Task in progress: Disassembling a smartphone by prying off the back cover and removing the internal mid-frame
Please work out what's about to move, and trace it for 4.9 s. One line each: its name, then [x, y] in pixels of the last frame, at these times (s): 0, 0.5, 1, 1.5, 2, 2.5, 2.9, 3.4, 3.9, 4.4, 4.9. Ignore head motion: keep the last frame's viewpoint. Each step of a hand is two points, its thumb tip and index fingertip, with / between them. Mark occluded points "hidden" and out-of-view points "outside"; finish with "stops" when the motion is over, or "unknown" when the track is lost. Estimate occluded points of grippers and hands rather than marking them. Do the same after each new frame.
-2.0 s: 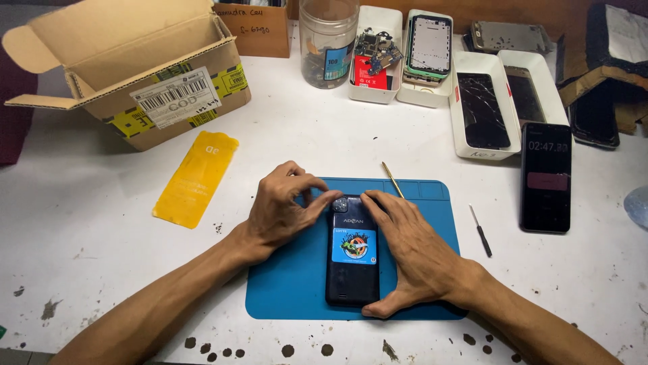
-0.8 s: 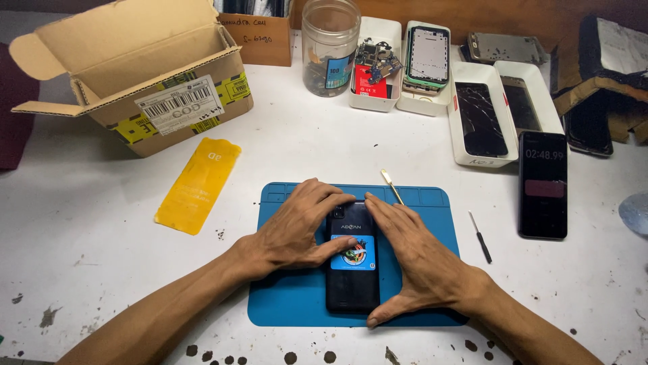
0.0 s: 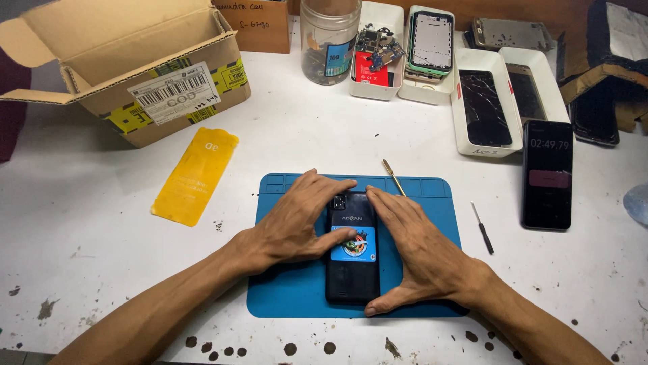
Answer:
black phone back cover: [352, 248] [359, 237] [373, 241] [373, 231] [365, 252] [364, 259] [374, 250] [378, 263] [377, 271] [383, 245] [380, 250]
left hand: [355, 236]/[355, 183] [344, 214]/[345, 187] [370, 257]/[372, 196] [351, 231]/[358, 187] [350, 221]/[356, 184] [327, 184]/[339, 188] [350, 238]/[347, 161] [356, 241]/[361, 190] [338, 197]/[354, 197] [377, 306]/[343, 169] [368, 261]/[363, 178]
right hand: [369, 317]/[368, 195] [368, 306]/[384, 181] [354, 324]/[395, 187] [389, 229]/[426, 158] [379, 248]/[374, 209] [376, 248]/[368, 209] [384, 236]/[372, 201] [382, 241]/[366, 212] [380, 248]/[362, 223] [384, 230]/[366, 209] [382, 235]/[367, 213]

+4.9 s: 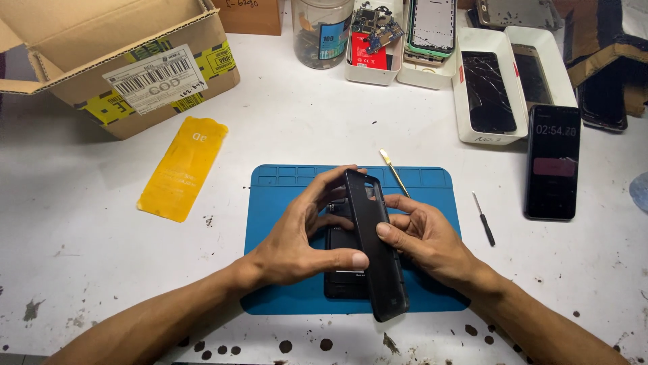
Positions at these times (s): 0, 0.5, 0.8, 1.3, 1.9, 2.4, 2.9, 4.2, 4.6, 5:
black phone back cover: [377, 244] [374, 252] [374, 258] [378, 257] [380, 244] [381, 217] [384, 216] [377, 212] stops
left hand: [364, 258]/[358, 169] [353, 219]/[355, 180] [342, 193]/[351, 179] [337, 185]/[351, 177] [370, 266]/[346, 163] [370, 289]/[365, 253] [335, 232]/[336, 226] [332, 215]/[316, 218] [323, 206]/[313, 214] [332, 218]/[312, 214]
right hand: [379, 228]/[363, 205] [377, 232]/[361, 208] [371, 237]/[357, 214] [375, 234]/[359, 215] [382, 227]/[370, 204] [393, 208]/[385, 190] [415, 209]/[401, 154] [415, 211]/[387, 197] [405, 217]/[393, 198] [395, 225]/[394, 196]

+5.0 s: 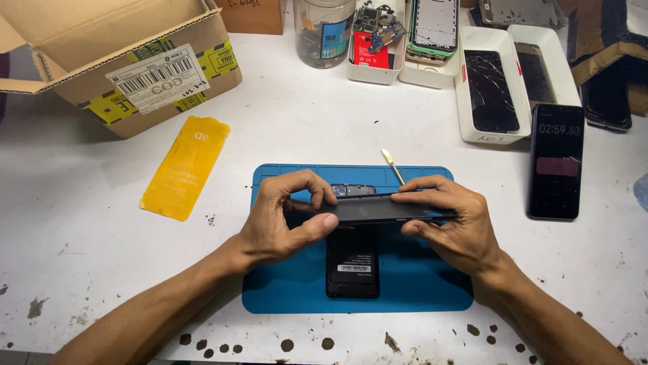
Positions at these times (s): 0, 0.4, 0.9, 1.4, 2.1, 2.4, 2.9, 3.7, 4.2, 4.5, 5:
black phone back cover: [379, 209] [377, 215] [369, 218] [357, 214] [352, 207] [349, 203] [343, 190] [316, 143] [325, 158] stops
gold metal spudger: [397, 172] [397, 172] [397, 172] [397, 172] [397, 172] [397, 172] [397, 172] [397, 172] [397, 172] [397, 172] [415, 204]
left hand: [334, 217]/[314, 213] [348, 227]/[321, 213] [358, 240]/[335, 197] [326, 238]/[345, 183] [320, 230]/[339, 184] [323, 229]/[331, 185] [315, 218]/[320, 168] [295, 186]/[269, 120] [302, 194]/[286, 134] stops
right hand: [397, 225]/[396, 196] [388, 234]/[398, 184] [378, 242]/[397, 172] [386, 242]/[393, 175] [394, 220]/[386, 205] [384, 231]/[379, 225] [400, 218]/[398, 212] [401, 216]/[394, 202] [400, 222]/[392, 208] [474, 156]/[466, 148] [414, 228]/[417, 207]

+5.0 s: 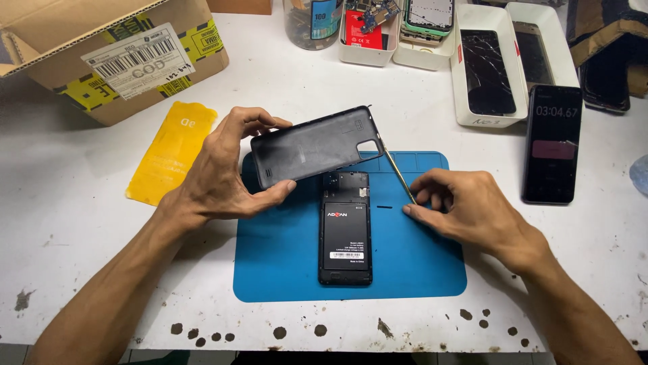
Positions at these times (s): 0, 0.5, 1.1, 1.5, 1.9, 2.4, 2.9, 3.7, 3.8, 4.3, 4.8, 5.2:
black phone back cover: [316, 147] [300, 123] [305, 126] [304, 126] [301, 124] [302, 131] [308, 193] [327, 235] stops
black smartphone body with battery: [344, 228] [344, 228] [344, 228] [344, 229] [354, 228] [410, 185] [418, 146] [342, 172] [338, 172] [333, 177] stops
gold metal spudger: [408, 190] [410, 179] [421, 174] stops
left hand: [292, 183]/[274, 120] [277, 163]/[246, 101] [279, 166]/[253, 102] [281, 166]/[253, 102] [276, 164]/[247, 101] [277, 167]/[256, 106] [278, 216]/[290, 160] [304, 208]/[304, 148] [300, 198]/[305, 141] [296, 197]/[301, 139] [297, 199]/[300, 140] [297, 198]/[301, 149]
right hand: [408, 215]/[411, 193] [418, 200]/[418, 190] [373, 293]/[366, 167] [359, 302]/[346, 167] [355, 250]/[364, 134] [445, 149]/[428, 140] [460, 127]/[444, 126] [376, 155]/[373, 137] [375, 159]/[372, 142] [368, 167]/[376, 144] [402, 214]/[394, 199] [397, 211]/[390, 206]

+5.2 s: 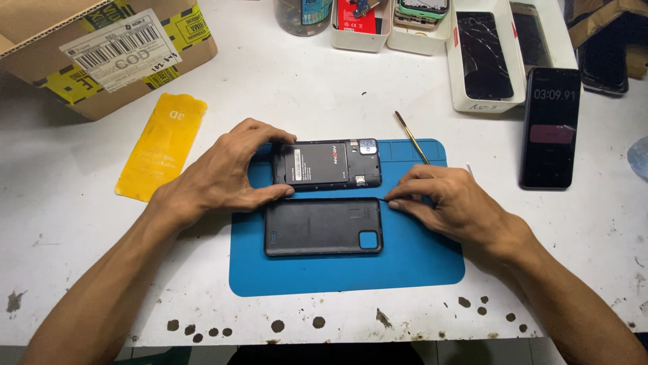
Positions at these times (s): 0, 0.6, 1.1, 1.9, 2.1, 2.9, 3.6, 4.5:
black phone back cover: [323, 227] [323, 227] [323, 227] [312, 228] [312, 232] [348, 239] stops
black smartphone body with battery: [328, 164] [328, 164] [326, 165] [324, 166] [324, 166] [332, 167] [335, 169] [342, 171]
tiny black plastic strip: [384, 200] [386, 193] [277, 249] [314, 274] stops
right hand: [393, 199]/[387, 194] [398, 189]/[399, 190] [289, 239]/[294, 237] [307, 267]/[297, 252] [323, 262]/[313, 255] [390, 188]/[387, 130] [413, 259]/[393, 183] [395, 193]/[391, 141]

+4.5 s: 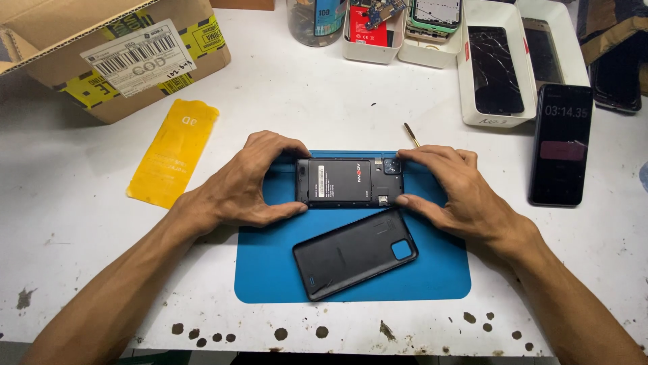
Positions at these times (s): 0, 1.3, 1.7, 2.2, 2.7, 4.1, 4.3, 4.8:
left hand: [302, 209]/[306, 153] [308, 167]/[321, 146] [293, 139]/[289, 138] [312, 153]/[320, 146] [293, 129]/[293, 121] [340, 119]/[349, 110] [282, 102]/[274, 150] [304, 192]/[310, 152]
right hand: [402, 205]/[400, 153] [403, 187]/[406, 151] [403, 186]/[405, 149] [401, 187]/[405, 150] [402, 186]/[406, 148] [402, 189]/[407, 151] [402, 189]/[406, 152] [384, 169]/[380, 156]

